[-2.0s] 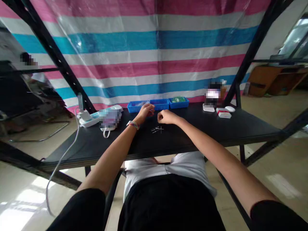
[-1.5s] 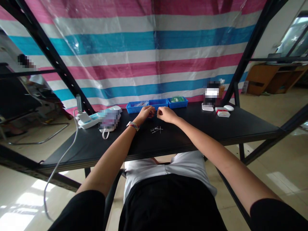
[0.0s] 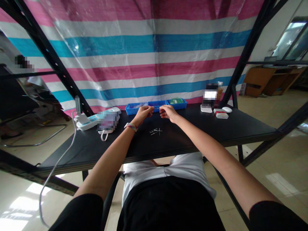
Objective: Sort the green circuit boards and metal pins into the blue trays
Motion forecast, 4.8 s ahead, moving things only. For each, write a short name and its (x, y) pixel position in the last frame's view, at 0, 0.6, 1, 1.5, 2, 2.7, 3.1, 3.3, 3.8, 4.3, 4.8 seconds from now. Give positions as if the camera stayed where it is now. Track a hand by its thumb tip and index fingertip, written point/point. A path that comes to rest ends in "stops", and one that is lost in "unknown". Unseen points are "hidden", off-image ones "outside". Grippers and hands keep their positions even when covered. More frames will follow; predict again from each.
thin metal pin: (157, 108) (156, 109) (157, 109) (158, 109) (165, 98) (157, 109) hidden hidden hidden hidden hidden
thin metal pin: hidden hidden hidden hidden hidden hidden hidden hidden hidden (153, 127) (154, 111)
right hand: (159, 108)/(160, 109) (159, 109)/(160, 109) (160, 108)/(161, 108) (160, 108)/(162, 108) (169, 101)/(169, 100) (159, 111)/(158, 112) (157, 128)/(156, 129) (158, 127)/(157, 128) (156, 127)/(155, 127) (155, 128)/(154, 128) (155, 114)/(156, 113)

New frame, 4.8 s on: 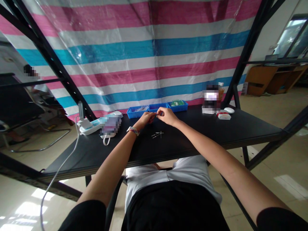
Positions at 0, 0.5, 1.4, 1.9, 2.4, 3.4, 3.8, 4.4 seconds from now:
thin metal pin: (155, 114) (157, 112) (157, 113) (158, 113) (164, 104) hidden hidden hidden
thin metal pin: hidden hidden hidden hidden hidden (157, 133) (157, 127) (159, 116)
right hand: (157, 117)/(158, 116) (158, 111)/(161, 115) (160, 112)/(161, 112) (160, 112)/(163, 112) (167, 107)/(168, 106) (159, 134)/(157, 133) (161, 129)/(157, 128) (161, 116)/(161, 116)

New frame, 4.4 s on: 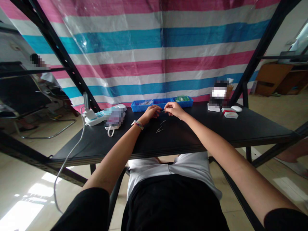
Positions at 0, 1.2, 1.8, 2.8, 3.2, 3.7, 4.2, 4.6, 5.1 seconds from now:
thin metal pin: (163, 110) (163, 106) (163, 106) (168, 102) hidden hidden hidden hidden hidden
thin metal pin: hidden hidden hidden hidden (157, 130) (156, 128) (156, 116) (161, 106) (161, 107)
right hand: (165, 111)/(165, 110) (166, 106)/(167, 106) (166, 105)/(167, 105) (170, 103)/(168, 102) (158, 122)/(156, 123) (158, 129)/(156, 130) (158, 117)/(157, 117) (162, 106)/(164, 107) (162, 107)/(163, 107)

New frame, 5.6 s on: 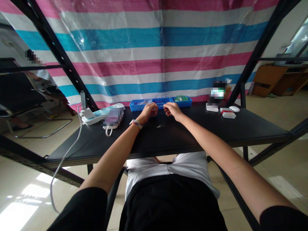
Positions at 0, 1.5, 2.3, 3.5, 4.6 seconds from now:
thin metal pin: (159, 126) (159, 126) (159, 126) (160, 108) (162, 107)
right hand: (163, 105)/(164, 108) (164, 105)/(166, 105) (159, 121)/(158, 121) (160, 110)/(161, 109) (165, 105)/(165, 108)

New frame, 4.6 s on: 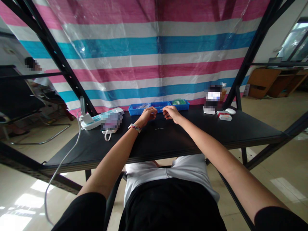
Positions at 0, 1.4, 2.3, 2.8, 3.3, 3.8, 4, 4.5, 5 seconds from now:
thin metal pin: (159, 129) (159, 129) (159, 129) (158, 129) (157, 114) (159, 110) (159, 109) (159, 111) (158, 112)
right hand: (163, 109)/(163, 111) (162, 110)/(164, 109) (165, 110)/(162, 111) (158, 130)/(157, 130) (159, 114)/(159, 113) (160, 109)/(161, 109) stops

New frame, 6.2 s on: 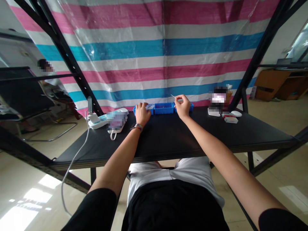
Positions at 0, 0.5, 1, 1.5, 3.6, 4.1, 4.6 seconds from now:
blue plastic tray: (144, 110) (144, 111) (145, 115) (160, 120) (165, 105) (143, 108) (144, 111)
bunch of small clear plastic bags: (149, 107) (150, 108) (154, 112) (158, 118) (172, 126) stops
thin metal pin: (173, 96) (167, 109) hidden hidden hidden hidden hidden
left hand: (149, 111)/(150, 106) (149, 113)/(150, 110) (153, 114)/(154, 112) (167, 108)/(165, 108) (167, 110)/(161, 96) (144, 114)/(145, 101) (144, 114)/(148, 105)
right hand: (175, 99)/(175, 99) (170, 110)/(166, 110) (163, 116)/(163, 117) (164, 107)/(158, 111) (167, 104)/(165, 97) (170, 111)/(167, 104) (169, 111)/(165, 110)

